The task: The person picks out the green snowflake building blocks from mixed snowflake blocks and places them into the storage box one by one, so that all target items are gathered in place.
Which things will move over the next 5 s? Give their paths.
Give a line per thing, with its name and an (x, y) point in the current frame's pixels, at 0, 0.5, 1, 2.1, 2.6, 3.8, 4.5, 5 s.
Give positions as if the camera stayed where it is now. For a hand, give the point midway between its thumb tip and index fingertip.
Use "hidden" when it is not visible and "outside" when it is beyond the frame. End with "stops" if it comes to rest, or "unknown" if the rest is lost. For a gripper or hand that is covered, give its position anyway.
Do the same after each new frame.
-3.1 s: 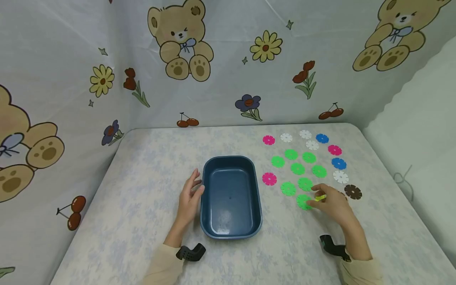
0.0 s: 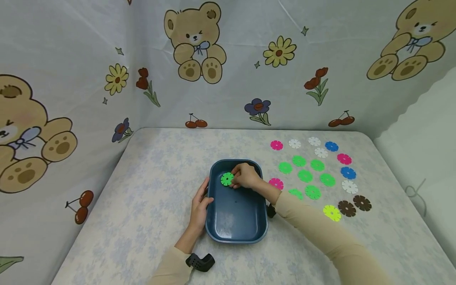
green snowflake block: (295, 194) (295, 194) (295, 194) (295, 194) (295, 195) (241, 184) (226, 192) (225, 193)
right hand: (234, 178) (232, 177) (265, 184) (301, 197) (301, 198) (250, 183) (233, 191) (231, 192)

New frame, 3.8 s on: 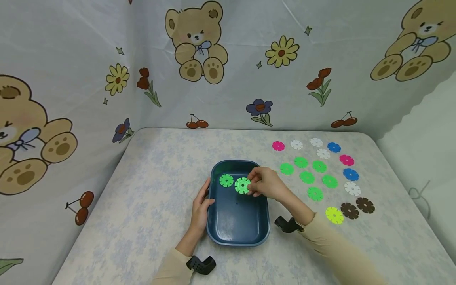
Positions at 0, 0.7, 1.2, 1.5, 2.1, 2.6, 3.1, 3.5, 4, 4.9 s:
green snowflake block: (243, 186) (228, 194) stops
green snowflake block: (315, 194) (315, 194) (315, 194) (315, 194) (315, 194) (315, 194) (315, 194) (315, 194) (316, 193) (294, 184)
right hand: (251, 185) (235, 193) (232, 193) (232, 193) (235, 185) (294, 182) (321, 189) (320, 193) (322, 195) (302, 180)

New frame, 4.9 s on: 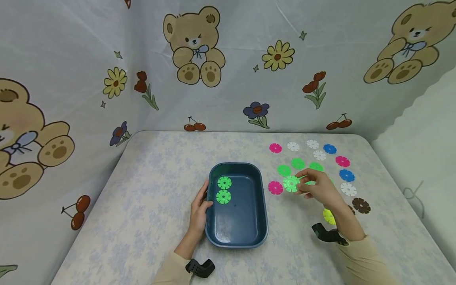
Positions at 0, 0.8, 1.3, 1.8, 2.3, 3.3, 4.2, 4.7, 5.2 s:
green snowflake block: (291, 184) (228, 207) (225, 211) stops
green snowflake block: (284, 170) (284, 170) (284, 170) (284, 170) (284, 170) (284, 170) (286, 171) (288, 171) (276, 175)
right hand: (299, 181) (234, 205) (232, 210) (231, 211) (232, 207) (289, 168) (294, 169) (296, 168) (284, 173)

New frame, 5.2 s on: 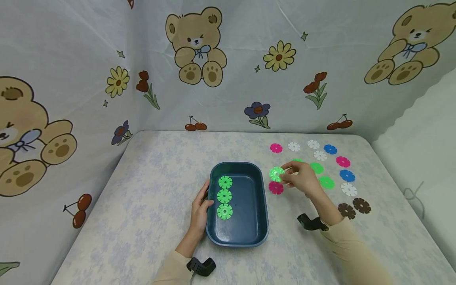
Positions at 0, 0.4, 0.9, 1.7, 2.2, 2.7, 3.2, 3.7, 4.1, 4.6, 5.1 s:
green snowflake block: (277, 174) (248, 198) (231, 226) (225, 229) stops
green snowflake block: (327, 183) (327, 183) (327, 183) (327, 183) (327, 183) (327, 183) (327, 183) (327, 183) (327, 181) (323, 181) (287, 180)
right hand: (285, 173) (255, 196) (234, 224) (233, 227) (232, 223) (284, 181) (332, 169) (331, 180) (333, 183) (330, 178) (294, 178)

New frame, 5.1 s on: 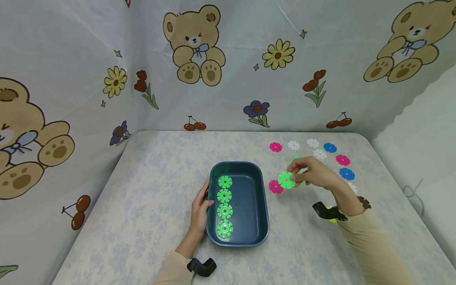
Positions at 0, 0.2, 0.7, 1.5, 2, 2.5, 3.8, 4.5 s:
green snowflake block: (287, 180) (269, 191) (243, 221) (242, 227) stops
right hand: (294, 177) (275, 188) (246, 217) (247, 222) (247, 223) (258, 206) (309, 174) (312, 175)

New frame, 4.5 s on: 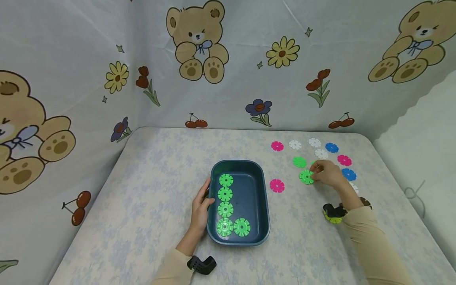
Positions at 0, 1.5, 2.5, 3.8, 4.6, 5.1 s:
green snowflake block: (307, 177) (241, 206) stops
right hand: (314, 175) (244, 202) (247, 204) (321, 154) (323, 167) (326, 162)

